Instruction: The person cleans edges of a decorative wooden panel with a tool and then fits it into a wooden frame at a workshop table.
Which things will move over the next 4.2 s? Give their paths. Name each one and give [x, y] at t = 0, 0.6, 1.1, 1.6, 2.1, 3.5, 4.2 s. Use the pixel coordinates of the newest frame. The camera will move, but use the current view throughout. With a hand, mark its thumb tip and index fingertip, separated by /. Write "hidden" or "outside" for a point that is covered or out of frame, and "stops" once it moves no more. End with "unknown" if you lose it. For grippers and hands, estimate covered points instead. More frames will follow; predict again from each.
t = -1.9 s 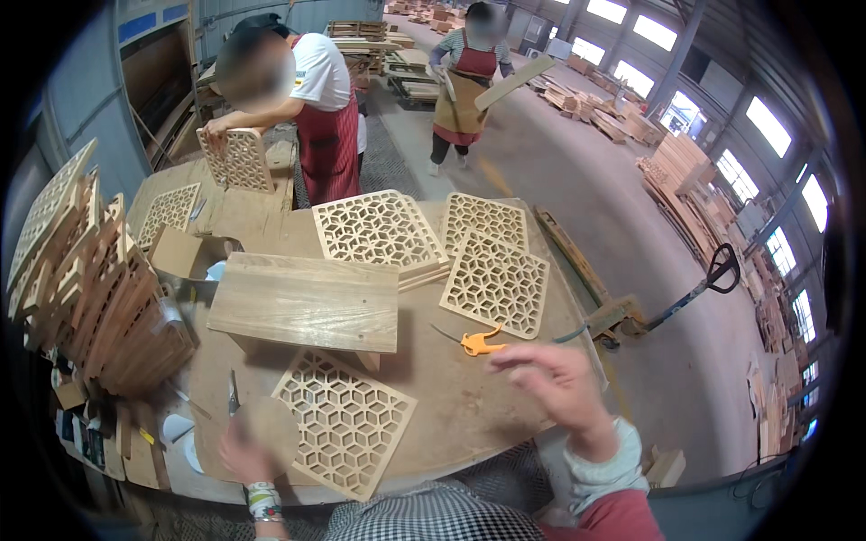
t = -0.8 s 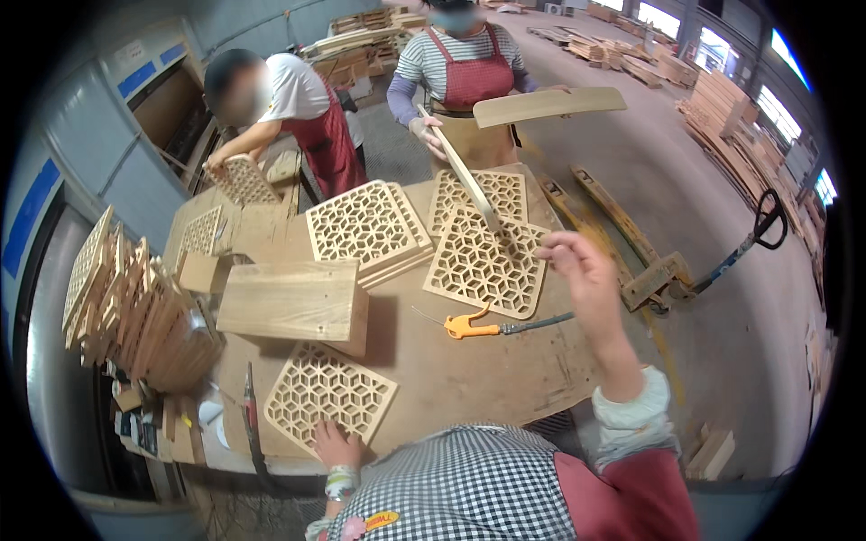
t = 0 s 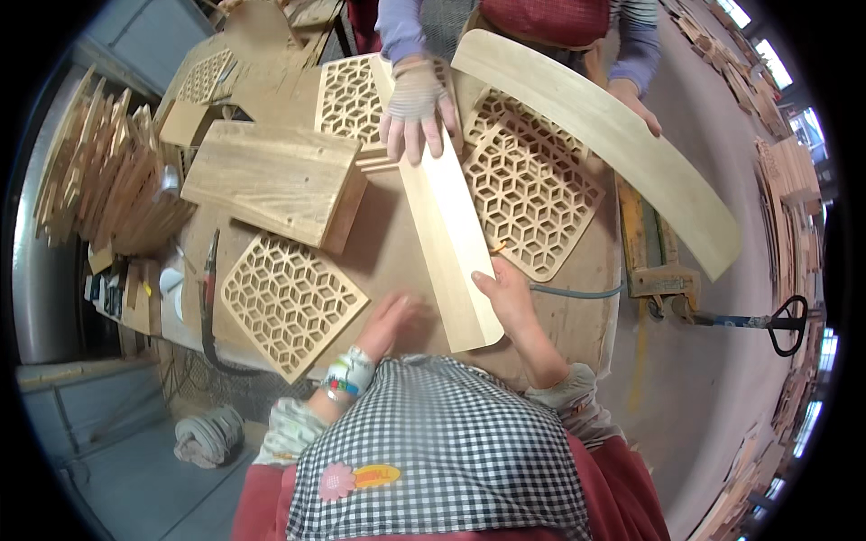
long curved wooden plank: [447, 230] [420, 220] [427, 231] [429, 231] [425, 232] [422, 215] [438, 218]
left hand: [405, 299]/[412, 291] [435, 294]/[442, 284] [434, 301]/[437, 288] [431, 299]/[435, 286] [448, 294]/[444, 279] [453, 242]/[406, 210] [429, 190]/[415, 185]
right hand: [476, 273]/[474, 265] [440, 283]/[445, 238] [393, 227]/[406, 181] [474, 322]/[478, 298] [482, 323]/[475, 304] [487, 270]/[436, 294] [485, 278]/[470, 285]

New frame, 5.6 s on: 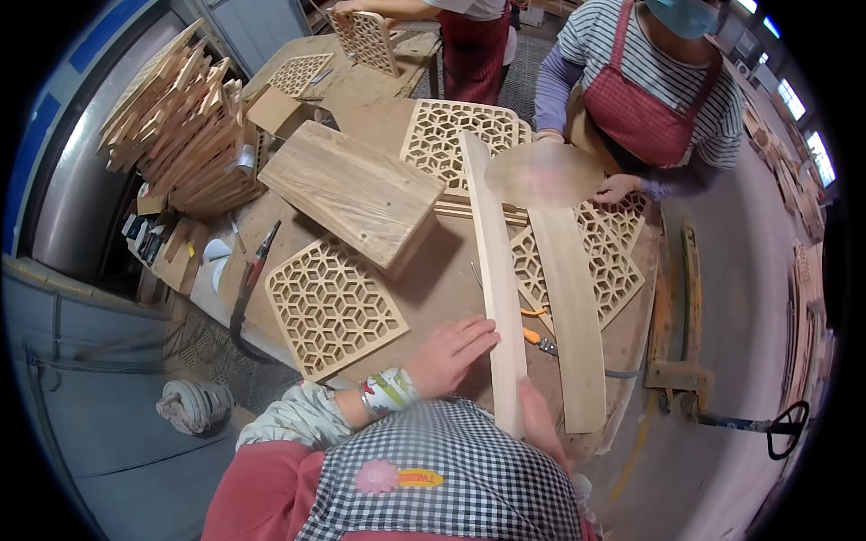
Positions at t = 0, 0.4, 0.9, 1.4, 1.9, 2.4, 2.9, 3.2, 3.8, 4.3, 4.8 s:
long curved wooden plank: [497, 277] [504, 287] [532, 291] [536, 291] [538, 301] [558, 252] [554, 241] [545, 248] [552, 252] [552, 290] [570, 268]
left hand: [470, 355]/[496, 336] [481, 349]/[509, 312] [524, 358]/[555, 333] [508, 338]/[546, 315] [472, 340]/[483, 307] [465, 362]/[469, 349] [518, 324]/[523, 322] [525, 287]/[529, 290] [538, 217]/[523, 228] [541, 271]/[532, 277] [543, 263]/[575, 236]
right hand: [528, 378]/[503, 389] [529, 381]/[500, 395] [537, 397]/[520, 413] [532, 406]/[520, 415] [530, 399]/[509, 410] [558, 362]/[547, 362] [555, 375]/[560, 385] [556, 388]/[563, 393] [555, 375]/[546, 374] [562, 354]/[540, 357] [582, 323]/[550, 322]

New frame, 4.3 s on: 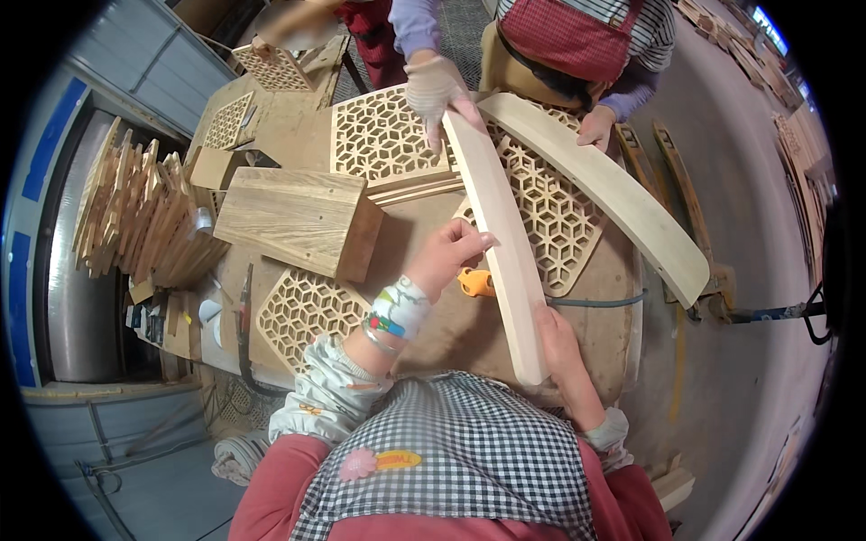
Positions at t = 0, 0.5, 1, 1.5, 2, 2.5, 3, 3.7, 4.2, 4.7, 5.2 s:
long curved wooden plank: [502, 243] [511, 216] [508, 211] [500, 212] [430, 41] stops
left hand: [481, 229]/[476, 237] [479, 220]/[500, 181] [474, 133]/[498, 114] [482, 172]/[488, 167] [463, 326]/[470, 324] [396, 362]/[404, 363] [351, 393]/[357, 392] [334, 386]/[344, 391] [322, 374]/[334, 380] [321, 372]/[332, 392] [320, 375]/[330, 393]
right hand: [539, 304]/[522, 313] [547, 266]/[518, 275] [538, 268]/[514, 275] [538, 256]/[502, 265] [566, 275]/[537, 291] [399, 413]/[375, 369] [126, 531]/[147, 499] [398, 410]/[405, 402] [436, 392]/[442, 386] [475, 441]/[480, 442] [470, 424]/[472, 426]

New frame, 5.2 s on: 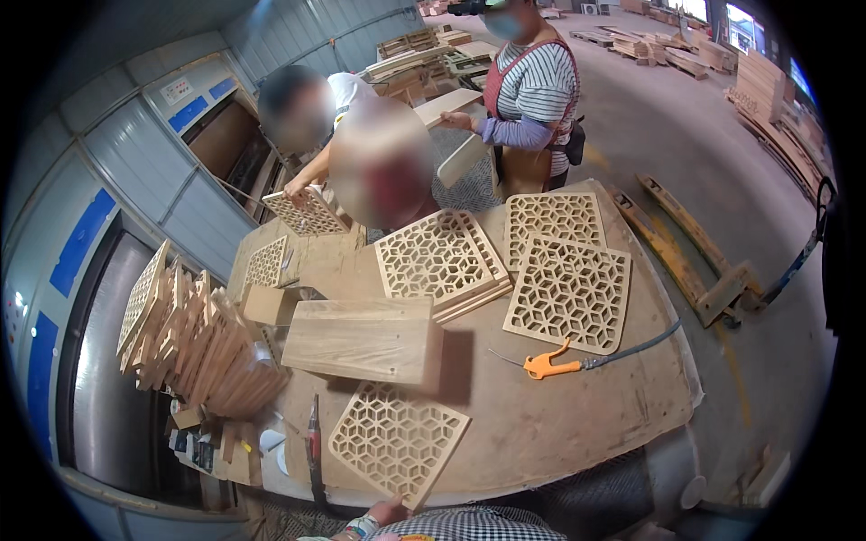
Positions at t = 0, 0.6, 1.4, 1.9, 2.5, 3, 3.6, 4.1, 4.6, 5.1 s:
square wooden lattice panel: [398, 442] [398, 442] [398, 442] [398, 442] [398, 442] [398, 442] [398, 442] [398, 442] [399, 454] [382, 467]
left hand: [399, 491]/[410, 508] [402, 494]/[415, 510] [411, 490]/[404, 497] [414, 489]/[396, 486] [410, 491]/[396, 499] [411, 492]/[396, 500] [416, 489]/[410, 482] [421, 492]/[407, 479] [413, 501]/[409, 491] [382, 486]/[388, 478]
right hand: [559, 505]/[561, 507] [557, 505]/[558, 505] [642, 436]/[648, 430] [523, 385]/[520, 372] [430, 379]/[423, 330] [478, 451]/[486, 453] [533, 446]/[541, 446] [548, 464]/[553, 462] [578, 488]/[569, 477] unknown

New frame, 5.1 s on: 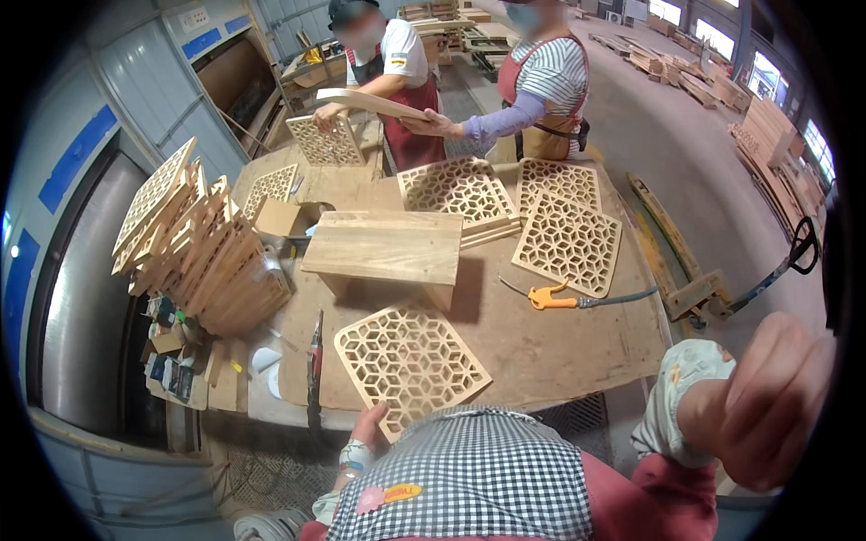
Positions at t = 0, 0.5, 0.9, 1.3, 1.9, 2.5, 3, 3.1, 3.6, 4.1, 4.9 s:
square wooden lattice panel: [410, 365] [411, 366] [361, 348] [347, 373] [365, 303] [401, 237] [408, 232] [409, 230] [381, 237] [353, 235] [354, 228]
red and black pneumatic filing tool: [315, 361] [315, 361] [315, 361] [315, 361] [315, 361] hidden hidden hidden [308, 346] [312, 353] [343, 367]
left hand: [385, 405]/[388, 399] [377, 401]/[388, 399] [340, 400]/[344, 390] [343, 425]/[343, 411] [352, 384]/[342, 357] [352, 278]/[349, 262] [357, 277]/[356, 261] [356, 277]/[355, 262] [332, 345]/[313, 334] [327, 363]/[311, 360] [357, 378]/[355, 382]

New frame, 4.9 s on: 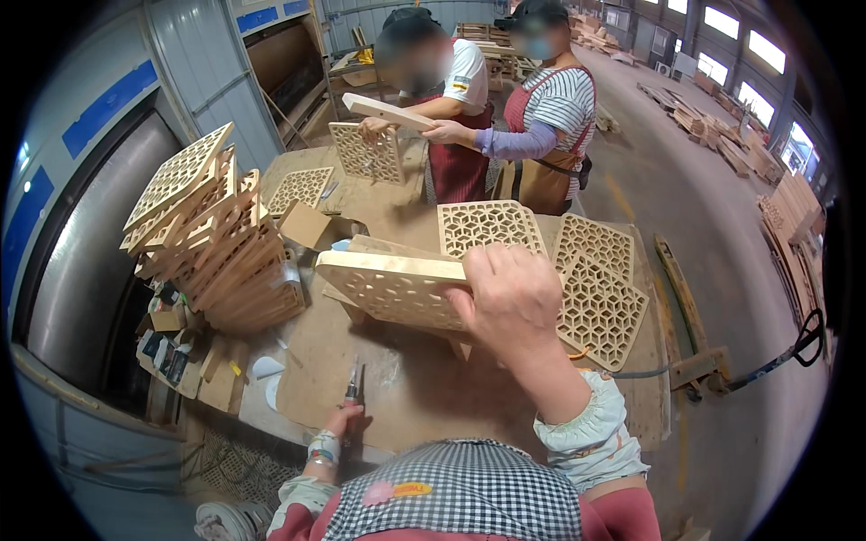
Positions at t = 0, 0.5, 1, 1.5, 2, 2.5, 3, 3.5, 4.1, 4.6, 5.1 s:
square wooden lattice panel: [409, 291] [409, 287] [412, 279] [409, 277] [410, 272] [408, 271] [408, 269] [411, 269] [408, 271] [412, 293] [402, 310]
red and black pneumatic filing tool: [352, 396] [368, 409] [357, 396] [358, 395] [357, 393] [359, 393] [358, 393] [360, 392] [357, 394] [368, 405] [364, 414]
left hand: [362, 406]/[359, 409] [366, 411]/[370, 413] [355, 397]/[364, 416] [356, 396]/[367, 420] [352, 398]/[362, 402] [353, 398]/[363, 402] [352, 397]/[361, 403] [353, 396]/[362, 402] [354, 398]/[363, 406] [379, 413]/[379, 412] [400, 411]/[379, 382]
right hand: [453, 289]/[477, 276] [451, 286]/[476, 272] [452, 276]/[478, 262] [454, 284]/[478, 265] [451, 281]/[476, 262] [452, 282]/[478, 265] [454, 277]/[477, 261] [451, 275]/[476, 258] [442, 277]/[468, 261] [458, 269]/[484, 262] [453, 294]/[475, 281]

